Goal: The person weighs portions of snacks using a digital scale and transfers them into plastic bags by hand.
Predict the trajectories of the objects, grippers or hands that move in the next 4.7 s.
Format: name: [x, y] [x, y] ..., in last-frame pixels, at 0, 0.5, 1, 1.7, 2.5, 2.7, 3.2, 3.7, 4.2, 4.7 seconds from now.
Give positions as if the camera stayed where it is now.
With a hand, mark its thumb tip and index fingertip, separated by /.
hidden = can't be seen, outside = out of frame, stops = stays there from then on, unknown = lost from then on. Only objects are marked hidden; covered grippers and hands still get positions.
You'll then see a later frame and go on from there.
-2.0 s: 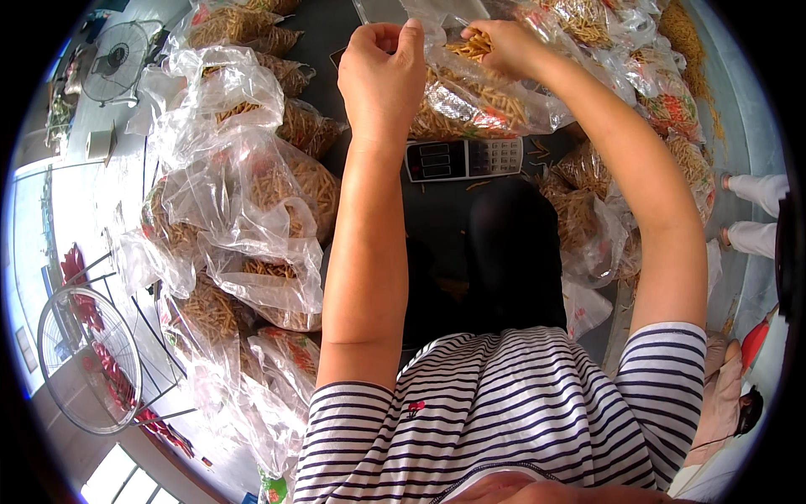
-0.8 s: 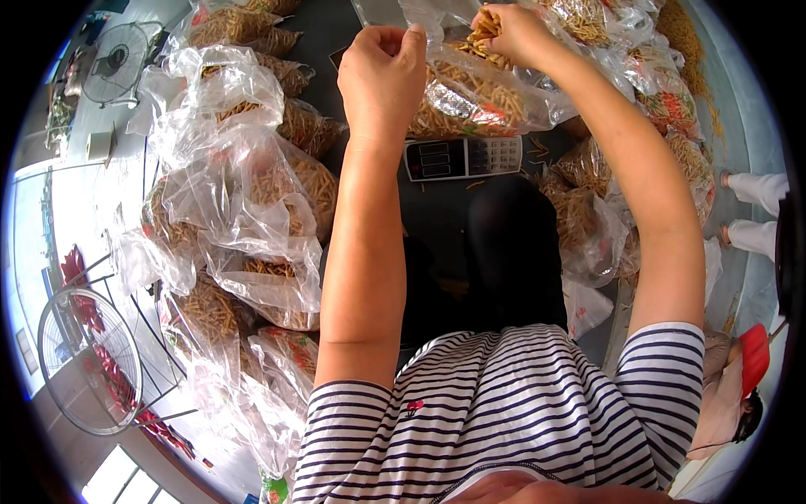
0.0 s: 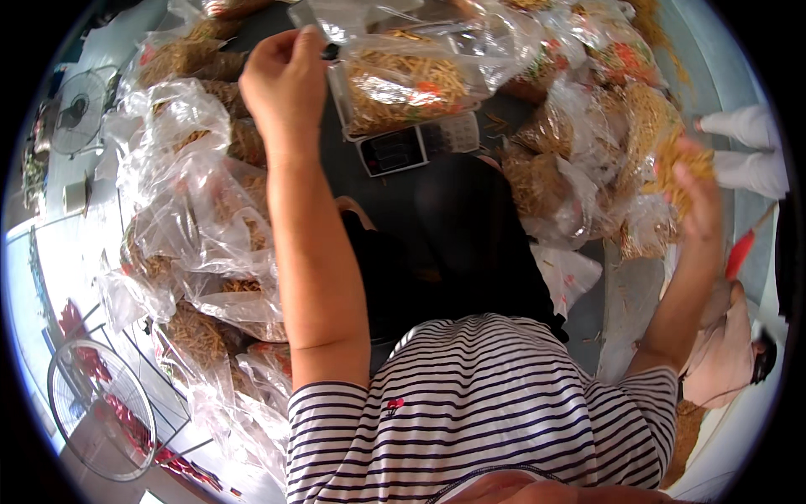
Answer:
clear printed plastic bag of snack sticks: [403, 78] [403, 78] [403, 78] [404, 70] outside outside [290, 442] hidden hidden hidden
left hand: [311, 31]/[308, 35] [323, 29]/[322, 32] [303, 32]/[299, 44] [324, 55]/[329, 47] unknown
right hand: [673, 168]/[670, 143] [554, 187]/[547, 180] [580, 199]/[571, 196] outside unknown

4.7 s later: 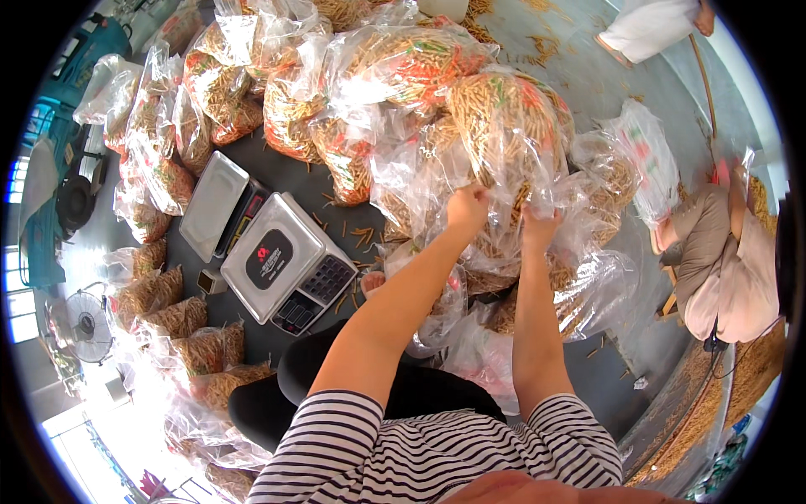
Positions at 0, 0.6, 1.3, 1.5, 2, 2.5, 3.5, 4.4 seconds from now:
clear plastic bag of thick snack sticks: [501, 227] [492, 104] [206, 278] [222, 272] [209, 298] [223, 281] [232, 260] [235, 264]
left hand: [495, 199]/[475, 178] [411, 66]/[412, 65] [121, 287]/[129, 275] [153, 294]/[160, 285] [147, 337]/[152, 336] [177, 307]/[182, 303] [173, 311]/[175, 310] [147, 356]/[148, 358]
right hand: [530, 202]/[546, 203] [592, 53]/[591, 70] [213, 189]/[209, 200] [219, 203]/[220, 212] [266, 202]/[273, 187] [199, 269]/[197, 272] [238, 295]/[229, 288] [188, 275]/[185, 268]

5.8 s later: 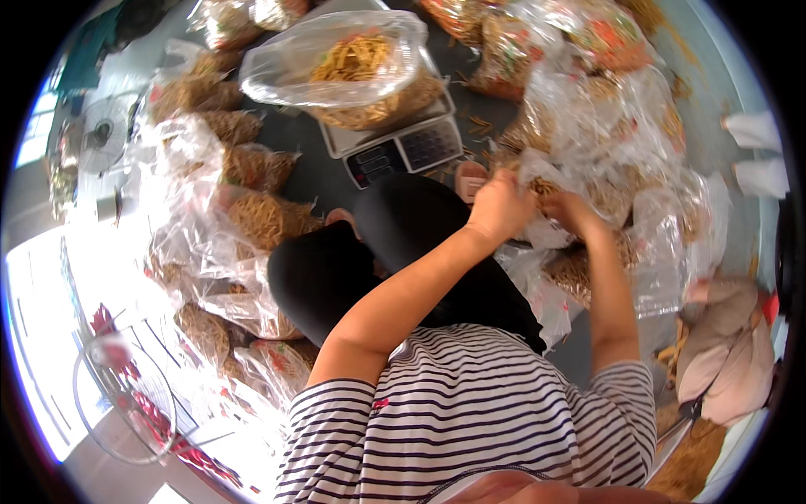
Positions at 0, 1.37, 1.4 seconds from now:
left hand: [525, 192]/[513, 187] [363, 129]/[363, 128] [365, 131]/[364, 129]
right hand: [547, 209]/[543, 197] [398, 98]/[378, 92] [399, 97]/[380, 91]

